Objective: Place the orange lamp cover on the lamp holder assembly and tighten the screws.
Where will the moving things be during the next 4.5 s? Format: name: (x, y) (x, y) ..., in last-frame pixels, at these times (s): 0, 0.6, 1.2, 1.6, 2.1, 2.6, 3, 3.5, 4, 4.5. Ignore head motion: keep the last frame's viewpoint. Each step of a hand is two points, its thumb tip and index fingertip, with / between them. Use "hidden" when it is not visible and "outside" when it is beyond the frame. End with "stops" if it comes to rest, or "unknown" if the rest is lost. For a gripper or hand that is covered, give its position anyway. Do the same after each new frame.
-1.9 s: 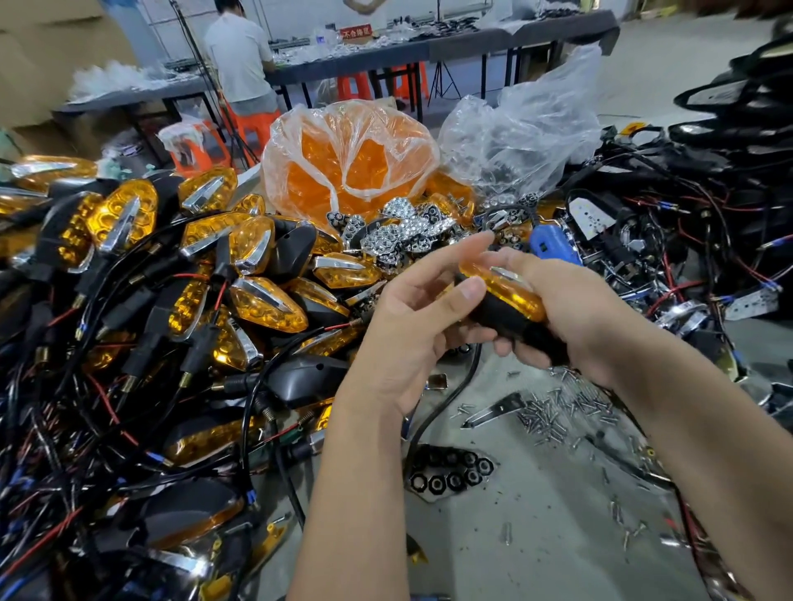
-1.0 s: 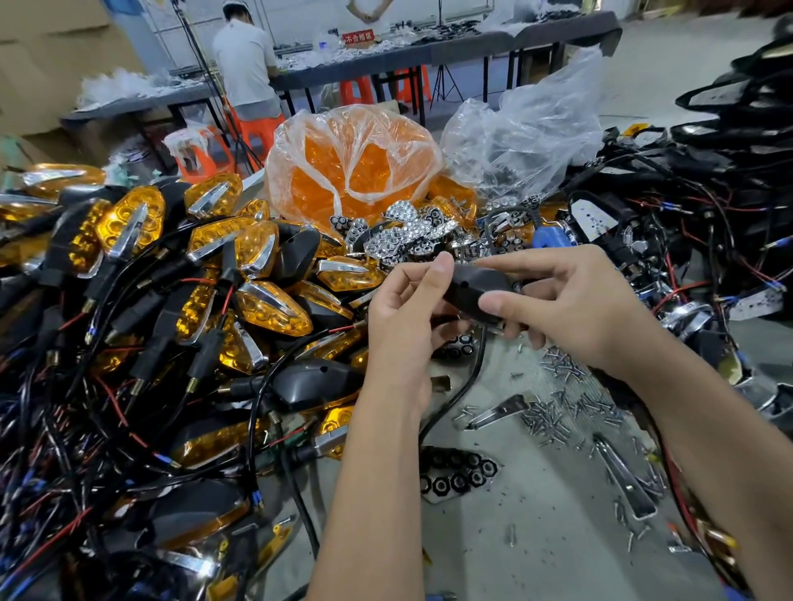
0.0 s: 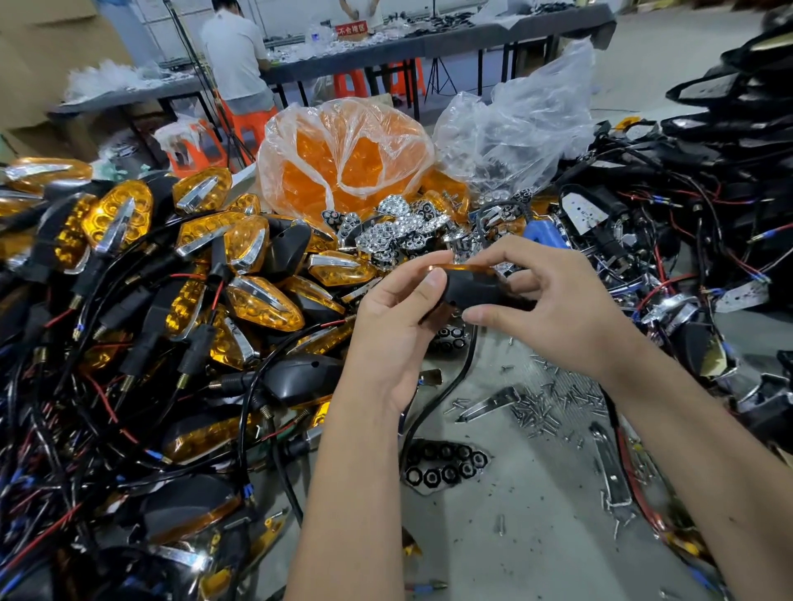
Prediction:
assembled amber turn signal lamp with cable: (471, 286) (470, 288) (463, 281) (478, 281) (479, 274) (474, 278) (469, 277) (471, 270) (454, 288) (471, 245)
left hand: (441, 277)/(451, 261) (439, 261)/(445, 274) (434, 255)/(441, 258) (445, 259)/(450, 255) (441, 247)/(462, 264) (437, 255)/(451, 271) (458, 260)/(447, 281) (457, 256)/(461, 256) (443, 245)/(441, 283) (399, 241)/(456, 254)
right hand: (465, 316)/(471, 276) (472, 289)/(463, 280) (445, 308)/(461, 288) (464, 287)/(474, 272) (497, 236)/(508, 290) (462, 272)/(474, 274) (448, 303)/(460, 266) (460, 295)/(463, 267) (450, 317)/(457, 273) (502, 229)/(476, 290)

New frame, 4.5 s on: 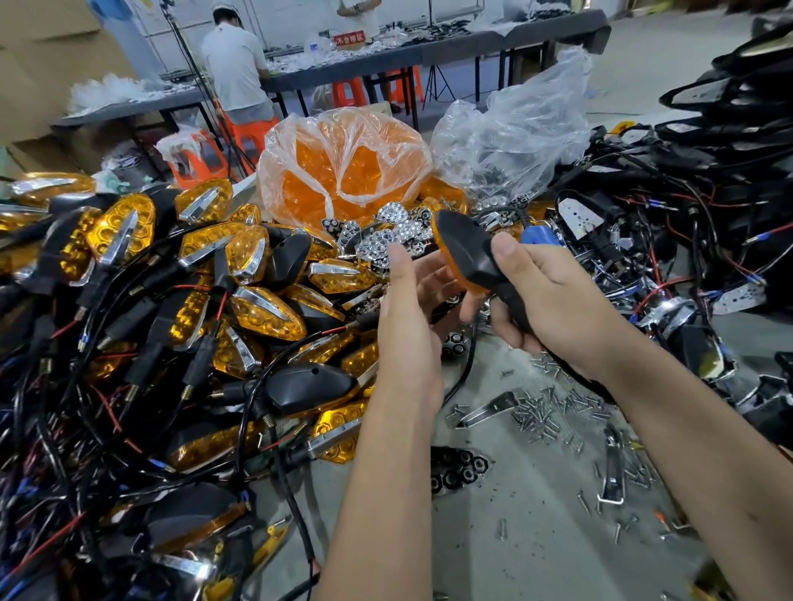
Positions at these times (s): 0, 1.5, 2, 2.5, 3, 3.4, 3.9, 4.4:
assembled amber turn signal lamp with cable: (468, 252) (465, 265) (413, 301) (432, 322) (448, 330) (450, 330) (447, 330) (457, 330)
small silver screw: hidden hidden hidden hidden (477, 306) (460, 306) (453, 309) (468, 302)
left hand: (397, 250)/(454, 261) (451, 245)/(469, 254) (392, 260)/(417, 268) (423, 260)/(460, 303) (449, 272)/(474, 321) (451, 274)/(484, 328) (448, 271)/(487, 329) (466, 271)/(504, 322)
right hand: (498, 236)/(474, 296) (448, 289)/(466, 299) (508, 211)/(469, 270) (498, 371)/(506, 366) (487, 304)/(483, 306) (468, 305)/(468, 305) (454, 308)/(462, 311) (475, 296)/(487, 296)

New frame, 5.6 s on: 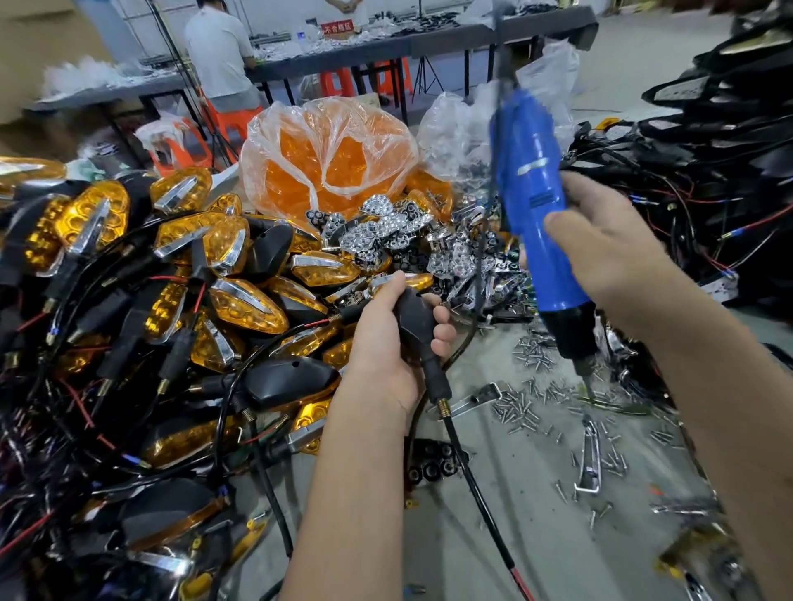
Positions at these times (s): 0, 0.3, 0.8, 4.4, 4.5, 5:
assembled amber turn signal lamp with cable: (415, 321) (421, 323) (431, 329) (432, 331) (430, 333) (420, 319)
blue electric screwdriver: (543, 223) (612, 208) (633, 244) (606, 222) (611, 203) (603, 247)
left hand: (411, 274)/(439, 308) (421, 277)/(447, 312) (429, 279)/(453, 325) (432, 289)/(448, 320) (429, 286)/(445, 318) (428, 277)/(438, 300)
right hand: (546, 222)/(509, 207) (567, 194)/(589, 184) (653, 163)/(652, 190) (606, 148)/(598, 177) (618, 111)/(615, 154) (579, 181)/(586, 212)

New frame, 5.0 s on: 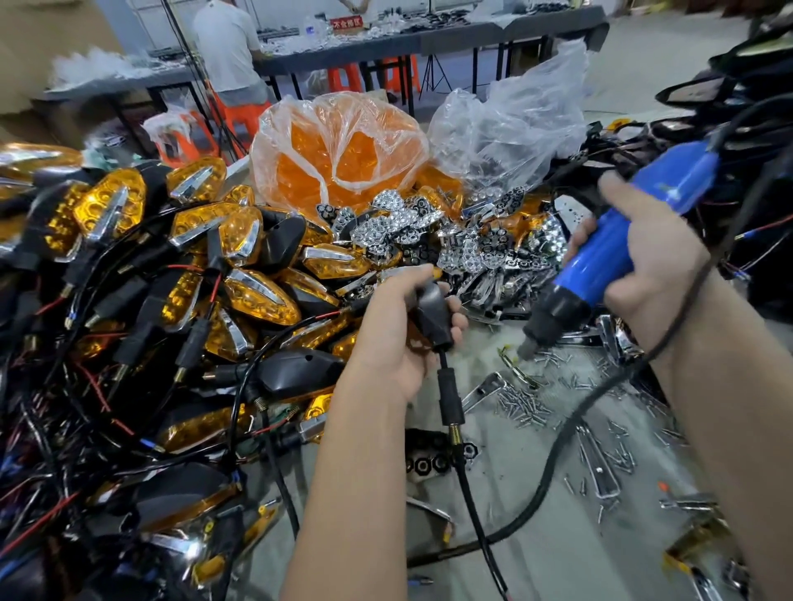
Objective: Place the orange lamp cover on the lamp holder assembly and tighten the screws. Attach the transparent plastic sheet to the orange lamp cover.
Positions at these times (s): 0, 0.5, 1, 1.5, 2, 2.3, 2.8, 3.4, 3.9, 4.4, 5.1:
assembled amber turn signal lamp with cable: (431, 313) (452, 271) (426, 236) (243, 163) (201, 194) stops
blue electric screwdriver: (616, 245) (533, 296) (532, 280) stops
left hand: (441, 272)/(450, 295) (464, 273)/(459, 254) (454, 282)/(407, 231) (154, 251)/(159, 269) (226, 233)/(205, 215) (417, 253)/(424, 263) (534, 276)/(545, 281) (489, 287)/(500, 293) (479, 298)/(491, 300) (465, 296)/(476, 298) (459, 291)/(471, 293)
right hand: (593, 179)/(599, 210) (507, 268)/(541, 242) (408, 241)/(421, 239) (238, 164)/(262, 151) (265, 213)/(278, 171) (431, 247)/(427, 244) (608, 237)/(609, 221) (557, 242)/(575, 224) (557, 238)/(545, 195) (534, 237)/(530, 216) (557, 193)/(555, 174)

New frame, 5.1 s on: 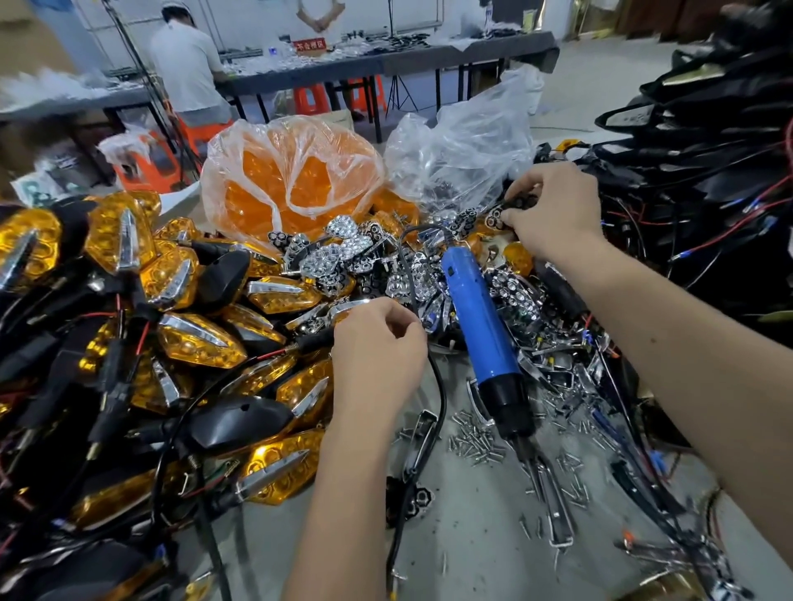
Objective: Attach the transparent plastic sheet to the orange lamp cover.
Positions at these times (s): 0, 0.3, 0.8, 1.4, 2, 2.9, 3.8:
orange lamp cover: (517, 258) (494, 261) (499, 261) (451, 294) (438, 317) (412, 292) (417, 296)
shiny plastic trim strip: hidden hidden hidden hidden (522, 339) (454, 286) (441, 293)
left hand: (411, 322)/(422, 324) (416, 320)/(425, 324) (413, 321)/(424, 324) (447, 290)/(448, 283) (421, 306)/(423, 304) (415, 300)/(412, 299) (417, 309)/(416, 301)
right hand: (506, 217)/(503, 199) (474, 247)/(500, 255) (483, 271)/(496, 253) (456, 273)/(453, 282) (539, 341)/(518, 332) (450, 274)/(446, 290) (440, 297)/(450, 306)

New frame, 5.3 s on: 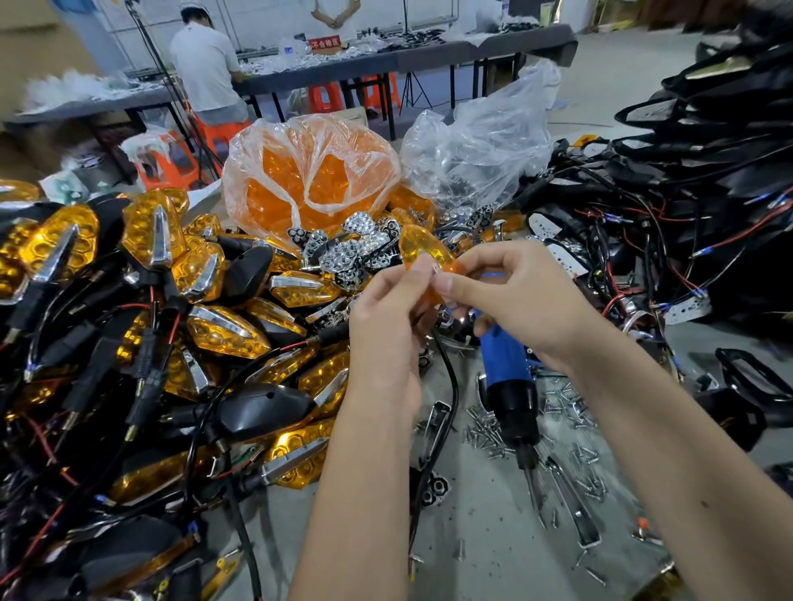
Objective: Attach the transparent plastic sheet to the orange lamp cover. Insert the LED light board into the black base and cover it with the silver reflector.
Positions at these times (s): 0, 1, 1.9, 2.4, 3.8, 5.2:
orange lamp cover: (426, 257) (411, 251) (456, 370) (467, 454) stops
shiny plastic trim strip: (436, 269) (418, 265) hidden hidden hidden hidden
black lamp base with white LED board and cable: (565, 258) (565, 258) (560, 259) (564, 236) (478, 300) (482, 269)
left hand: (428, 263)/(430, 276) (425, 258)/(418, 271) (446, 351)/(451, 333) (477, 395)/(449, 399) (480, 312)/(486, 322) (474, 342)/(463, 336)
right hand: (431, 280)/(445, 290) (423, 298)/(434, 293) (545, 275)/(561, 256) (532, 269)/(557, 245) (465, 267)/(456, 275) (492, 225)/(487, 243)

